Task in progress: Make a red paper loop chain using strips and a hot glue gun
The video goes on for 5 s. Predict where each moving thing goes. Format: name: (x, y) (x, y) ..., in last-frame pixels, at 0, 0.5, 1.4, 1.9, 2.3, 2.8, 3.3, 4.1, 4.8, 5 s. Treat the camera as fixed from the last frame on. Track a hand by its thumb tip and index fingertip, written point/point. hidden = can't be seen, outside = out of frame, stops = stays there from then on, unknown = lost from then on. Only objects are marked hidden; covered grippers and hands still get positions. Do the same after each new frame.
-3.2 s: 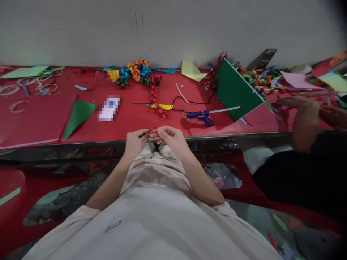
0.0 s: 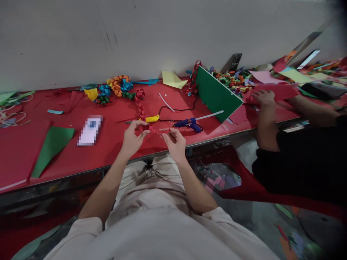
red paper strip: (158, 131) (150, 129) (149, 133) (148, 133) (147, 135) stops
blue hot glue gun: (189, 124) (189, 124) (189, 124) (189, 124) (185, 126) (172, 136) stops
left hand: (150, 130)/(146, 126) (146, 131)/(145, 129) (150, 136)/(147, 130) (148, 135)/(145, 130) (148, 136)/(144, 132) (148, 137)/(145, 133) stops
right hand: (163, 134)/(166, 132) (156, 134)/(156, 129) (155, 137)/(150, 136) (191, 130)/(198, 123) (183, 130)/(181, 128) (169, 142)/(171, 140) (169, 143)/(171, 142) (169, 143)/(170, 142) (168, 144)/(173, 145) (169, 143)/(173, 144)

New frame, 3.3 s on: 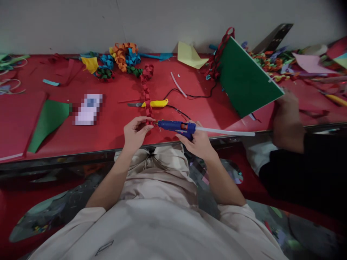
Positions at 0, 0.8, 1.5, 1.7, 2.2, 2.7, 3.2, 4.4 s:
red paper strip: (151, 123) (151, 123) (151, 123) (151, 123) (151, 123) (151, 123) (142, 118) (132, 122)
red paper loop chain: (146, 94) (146, 94) (145, 94) (145, 94) (144, 94) (146, 94) (145, 92) (138, 95)
blue hot glue gun: (179, 128) (181, 128) (180, 128) (182, 128) (180, 129) (181, 130) (201, 114) (199, 114)
left hand: (154, 124)/(151, 120) (154, 124)/(150, 120) (154, 125)/(151, 120) (154, 125)/(151, 120) (154, 124)/(150, 120) (154, 124)/(150, 120) (144, 120)/(138, 115) (135, 123)/(121, 114)
right hand: (176, 135)/(178, 133) (176, 135)/(178, 133) (175, 135)/(180, 137) (176, 135)/(180, 136) (176, 136)/(180, 137) (176, 136)/(179, 137) (201, 119)/(203, 118) (137, 124)/(140, 122)

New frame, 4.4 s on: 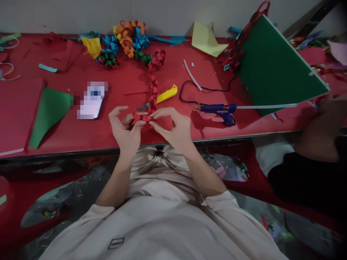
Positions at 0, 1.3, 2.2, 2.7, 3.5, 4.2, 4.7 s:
red paper strip: (145, 118) (149, 116) (148, 117) (150, 123) (129, 80) (136, 124) (143, 121)
red paper loop chain: (153, 87) (154, 82) (152, 86) (156, 88) (145, 78) (144, 93) (137, 88)
left hand: (148, 120)/(132, 109) (142, 124)/(150, 116) (149, 121)/(148, 118) (153, 125)/(144, 130) (134, 81)/(127, 94) (133, 121)/(134, 127) (137, 118)/(142, 124)
right hand: (152, 122)/(154, 119) (153, 120)/(155, 120) (153, 118)/(153, 119) (163, 134)/(153, 128) (144, 102)/(137, 87) (145, 91)/(144, 85) unknown

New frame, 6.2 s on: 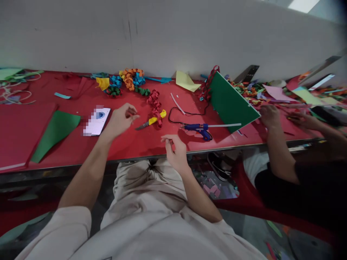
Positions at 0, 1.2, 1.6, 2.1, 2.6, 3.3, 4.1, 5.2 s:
red paper strip: (132, 113) (153, 146) (151, 143) (152, 146) (149, 144) (151, 151) (150, 152) (180, 141)
left hand: (137, 115)/(133, 115) (148, 148)/(152, 150) (143, 140)/(148, 140) (147, 142)/(153, 138) (153, 149)/(155, 142) (150, 153)/(159, 150) (151, 151)/(151, 155) (161, 127)/(167, 124)
right hand: (167, 140)/(161, 138) (162, 132)/(155, 136) (156, 148)/(154, 148) (154, 153)/(155, 158) (156, 150)/(155, 152) (150, 154)/(149, 156) (156, 156)/(148, 147) (183, 138)/(183, 139)

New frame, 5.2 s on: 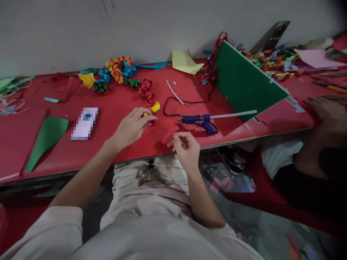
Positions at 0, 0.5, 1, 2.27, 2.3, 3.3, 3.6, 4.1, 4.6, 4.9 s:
red paper strip: (171, 139) (159, 138) (157, 142) (155, 121) (154, 120) (146, 120) (141, 114) (133, 115) stops
red paper loop chain: (147, 99) (141, 99) (133, 100) (132, 99) (132, 100) (128, 100) (129, 100) (127, 100) (133, 101) (132, 100)
left hand: (149, 124)/(156, 120) (147, 119)/(146, 113) (132, 115)/(136, 108) (133, 117)/(136, 106) (134, 117)/(137, 106) (132, 119)/(137, 114) (136, 119)/(138, 117) (133, 117)/(133, 113) (131, 115)/(131, 113) (133, 117)/(134, 115)
right hand: (174, 135)/(176, 137) (164, 140)/(156, 136) (155, 140)/(154, 137) (160, 126)/(157, 120) (159, 126)/(157, 120) (142, 122)/(143, 114) (143, 116)/(145, 108) (139, 120)/(136, 118) (186, 137)/(187, 140) (197, 128)/(201, 123)

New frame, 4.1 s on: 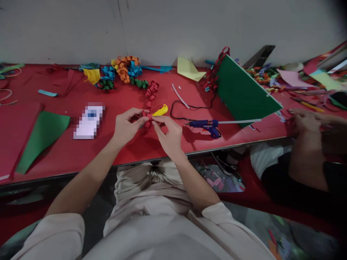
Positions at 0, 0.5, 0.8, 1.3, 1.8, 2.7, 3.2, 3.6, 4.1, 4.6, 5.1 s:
red paper loop chain: (150, 101) (153, 102) (152, 101) (148, 100) (148, 102) (150, 101) (148, 100) (142, 103) (145, 101) (150, 101) (148, 102)
blue hot glue gun: (206, 126) (206, 126) (204, 125) (178, 124) (182, 119) (189, 127) (188, 129) (188, 129) (188, 129) (186, 127) (180, 126)
left hand: (148, 118)/(147, 114) (148, 116)/(146, 114) (150, 118)/(148, 116) (150, 121)/(148, 117) (149, 119)/(147, 117) (141, 109)/(136, 107) (143, 113)/(143, 110) (144, 116)/(145, 111) (141, 113)/(141, 111) (148, 119)/(147, 115) (151, 121)/(150, 118)
right hand: (155, 121)/(152, 119) (199, 139)/(200, 142) (204, 132)/(207, 127) (175, 132)/(177, 132) (176, 129)/(179, 130) (187, 133)/(191, 130) (155, 118)/(159, 116) (150, 121)/(149, 119) (191, 140)/(196, 138) (181, 136)/(181, 129) (175, 136)/(175, 131)

